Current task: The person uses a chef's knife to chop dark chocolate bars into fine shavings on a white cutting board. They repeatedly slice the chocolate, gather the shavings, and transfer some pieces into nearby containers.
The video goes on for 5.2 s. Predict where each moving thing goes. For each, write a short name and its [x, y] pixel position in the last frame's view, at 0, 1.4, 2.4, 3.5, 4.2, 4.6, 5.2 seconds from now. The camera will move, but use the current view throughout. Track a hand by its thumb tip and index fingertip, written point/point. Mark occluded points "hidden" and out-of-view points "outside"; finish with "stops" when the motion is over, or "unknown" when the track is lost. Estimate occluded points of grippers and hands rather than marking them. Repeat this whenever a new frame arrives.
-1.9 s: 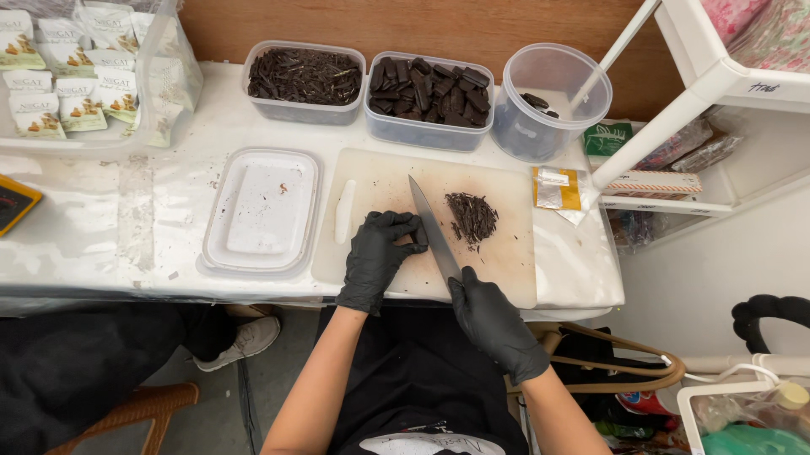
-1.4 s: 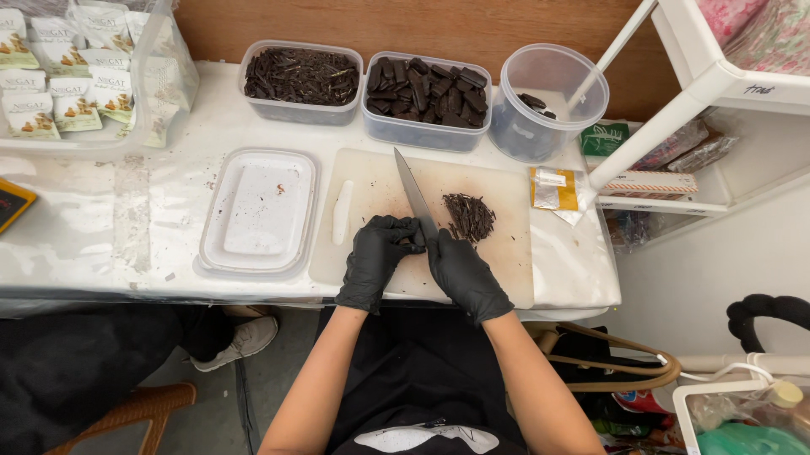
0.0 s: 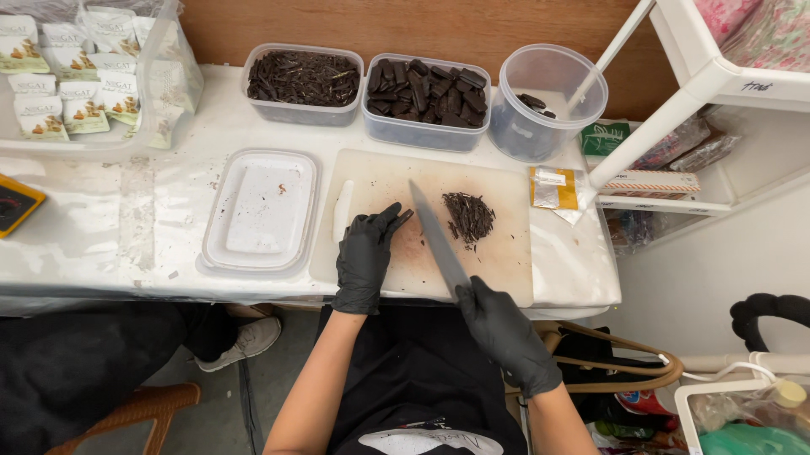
small dark chocolate bar: [401, 220] [415, 237] stops
left hand: [395, 225]/[399, 205] [429, 241]/[412, 211] [432, 239]/[412, 218] [414, 241]/[415, 239] [437, 237]/[406, 224] [428, 231]/[406, 223] [434, 240]/[412, 230]
right hand: [457, 292]/[469, 278] [459, 293]/[467, 278] [450, 304]/[460, 275] [449, 293]/[456, 297] [453, 288]/[467, 269] stops

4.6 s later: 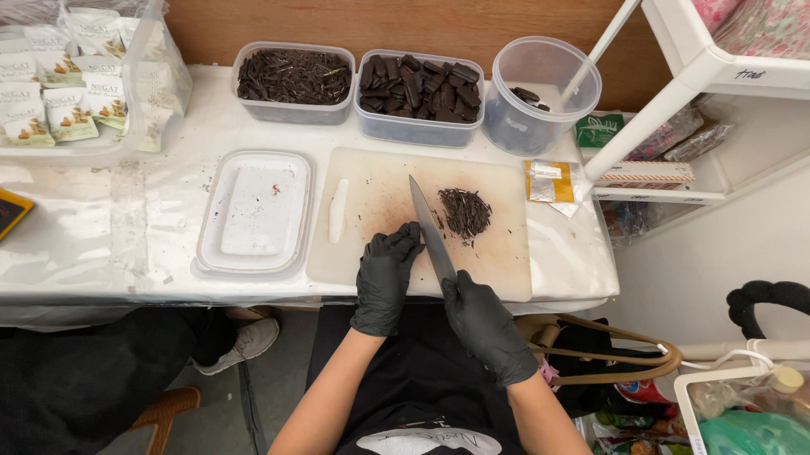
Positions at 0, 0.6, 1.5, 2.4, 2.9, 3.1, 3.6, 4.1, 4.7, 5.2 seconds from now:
chef's knife with black handle: [437, 249] [440, 243] [438, 234] [451, 241] [456, 225] [443, 236] [427, 238] [433, 241] stops
small dark chocolate bar: [414, 235] [413, 234] [419, 234] [414, 241] [413, 244] [410, 248] [405, 249] [452, 225] [472, 199] hidden
left hand: [425, 229]/[403, 222] [432, 239]/[409, 229] [418, 238]/[424, 226] [442, 247]/[392, 206] [433, 252]/[397, 205] [432, 258]/[397, 213] [431, 257]/[391, 212] [452, 245]/[435, 196] [417, 213]/[420, 198] [420, 211]/[424, 201]
right hand: [443, 293]/[458, 270] [445, 289]/[460, 266] [445, 272]/[460, 254] [461, 270]/[472, 258] [466, 266]/[482, 250] [453, 271]/[462, 253] [437, 252]/[446, 228] [438, 240]/[435, 224] [460, 214]/[472, 182] [533, 82]/[544, 69]

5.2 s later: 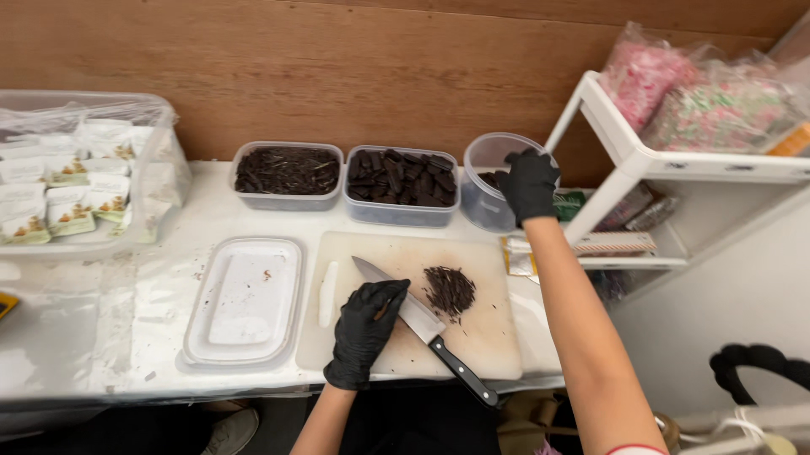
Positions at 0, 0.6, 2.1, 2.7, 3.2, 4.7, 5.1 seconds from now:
chef's knife with black handle: [421, 321] [421, 321] [404, 338] [435, 319] [419, 324] [400, 305] [437, 307]
small dark chocolate bar: hidden hidden [325, 303] [394, 310] stops
left hand: [403, 293]/[405, 283] [388, 291]/[393, 274] [339, 303]/[319, 280] [395, 309]/[384, 290] [392, 317]/[387, 288] [402, 314]/[393, 292] [399, 321]/[394, 291]
right hand: [496, 172]/[505, 161] [384, 171]/[394, 167] [425, 378]/[427, 349] [448, 355]/[456, 331] [435, 361]/[440, 339] [410, 340]/[422, 325] [449, 344]/[463, 330]

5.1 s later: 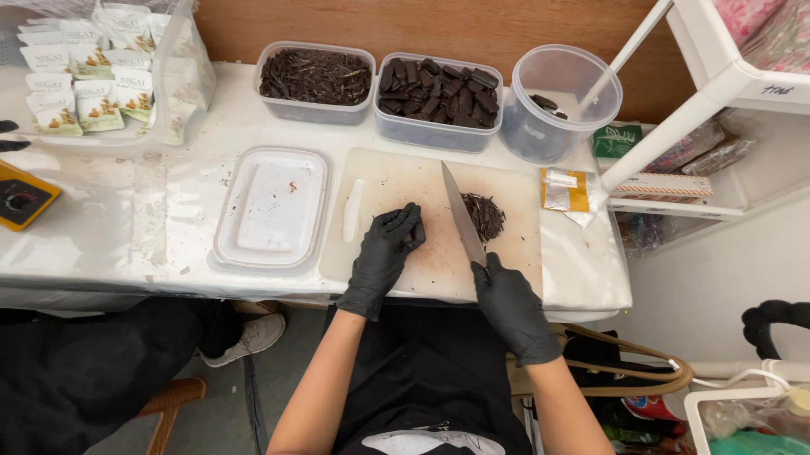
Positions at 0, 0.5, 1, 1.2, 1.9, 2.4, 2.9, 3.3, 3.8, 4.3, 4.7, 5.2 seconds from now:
chef's knife with black handle: [467, 230] [466, 240] [466, 238] [464, 245] [448, 222] [462, 243] [467, 236] [460, 246] [464, 252] [460, 251] [458, 243] [441, 214]
small dark chocolate bar: [418, 229] [420, 229] [432, 235] [435, 234] [436, 234] [436, 241] [433, 241] [436, 237] stops
left hand: [426, 242]/[423, 211] [426, 233]/[418, 197] [445, 251]/[441, 220] [440, 241]/[442, 225] [441, 239]/[442, 226] [437, 245]/[445, 234] [437, 241]/[411, 208] [441, 251]/[424, 219] [441, 250]/[434, 214] [446, 246]/[429, 206] [445, 249]/[427, 211] [451, 229]/[427, 204]
right hand: [476, 267]/[491, 256] [474, 281]/[489, 265] [479, 281]/[492, 264] [474, 285]/[486, 267] [448, 259]/[463, 247] [468, 275]/[484, 264] [478, 273]/[489, 262] [476, 284]/[485, 271] [476, 291]/[489, 276] [475, 292]/[488, 276] [472, 273]/[481, 263] [445, 247]/[456, 234]

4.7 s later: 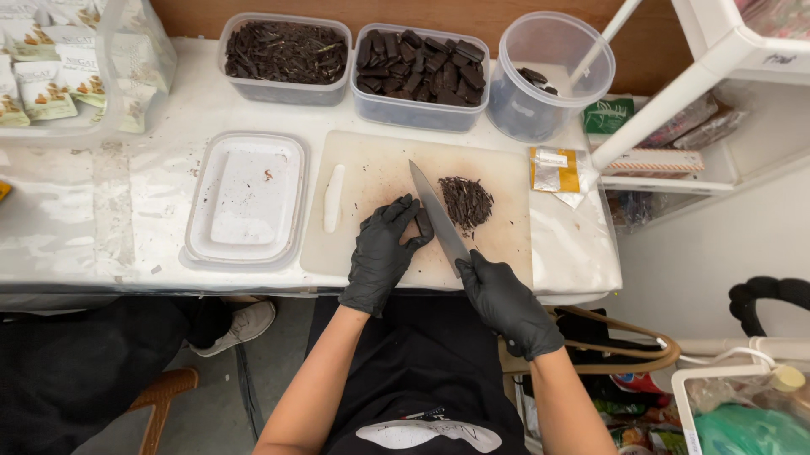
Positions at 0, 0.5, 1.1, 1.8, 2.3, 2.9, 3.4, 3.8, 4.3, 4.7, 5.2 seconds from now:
chef's knife with black handle: [445, 233] [427, 201] [451, 227] [437, 231] [435, 229] [441, 243] [448, 234] [468, 228] [456, 230] [446, 233] [433, 222]
left hand: [432, 237]/[412, 198] [439, 215]/[412, 190] [425, 242]/[413, 201] [425, 235]/[405, 196] [426, 243]/[415, 203] [424, 240]/[412, 201] [423, 244]/[411, 204] [425, 247]/[415, 203] [440, 241]/[416, 210] [418, 232]/[415, 206] [421, 231]/[418, 213]
right hand: [460, 264]/[469, 252] [432, 236]/[444, 221] [465, 264]/[472, 251] [449, 270]/[462, 258] [442, 267]/[459, 255] [447, 280]/[464, 265] [463, 269]/[475, 259] [478, 268]/[489, 253] [468, 266]/[480, 251] [460, 265]/[472, 255] [442, 258]/[455, 244]

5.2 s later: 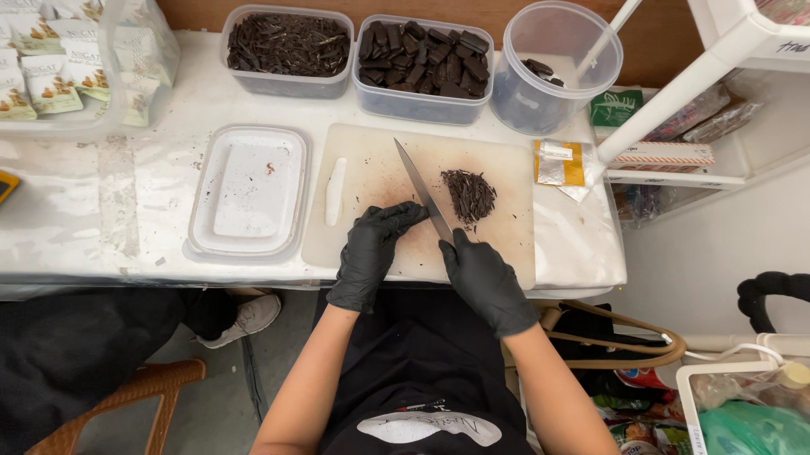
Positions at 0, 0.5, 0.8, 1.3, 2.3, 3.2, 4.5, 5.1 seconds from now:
chef's knife with black handle: [434, 212] [443, 214] [420, 231] [409, 250] [390, 249] [445, 234] [435, 201] [419, 217]
small dark chocolate bar: [416, 216] [402, 212] [351, 184] [352, 185] [341, 185] [343, 180] [370, 173] [370, 174]
left hand: [422, 221]/[419, 204] [401, 214]/[398, 194] [356, 193]/[329, 174] [357, 197]/[332, 176] [340, 196]/[320, 179] [340, 191]/[319, 176] [365, 180]/[350, 164] [365, 180]/[349, 163]
right hand: [443, 248]/[456, 234] [454, 249]/[460, 240] [433, 262]/[437, 250] [424, 279]/[433, 259] [403, 283]/[415, 268] [453, 277]/[470, 260] [447, 237]/[460, 221] [427, 245]/[445, 224]

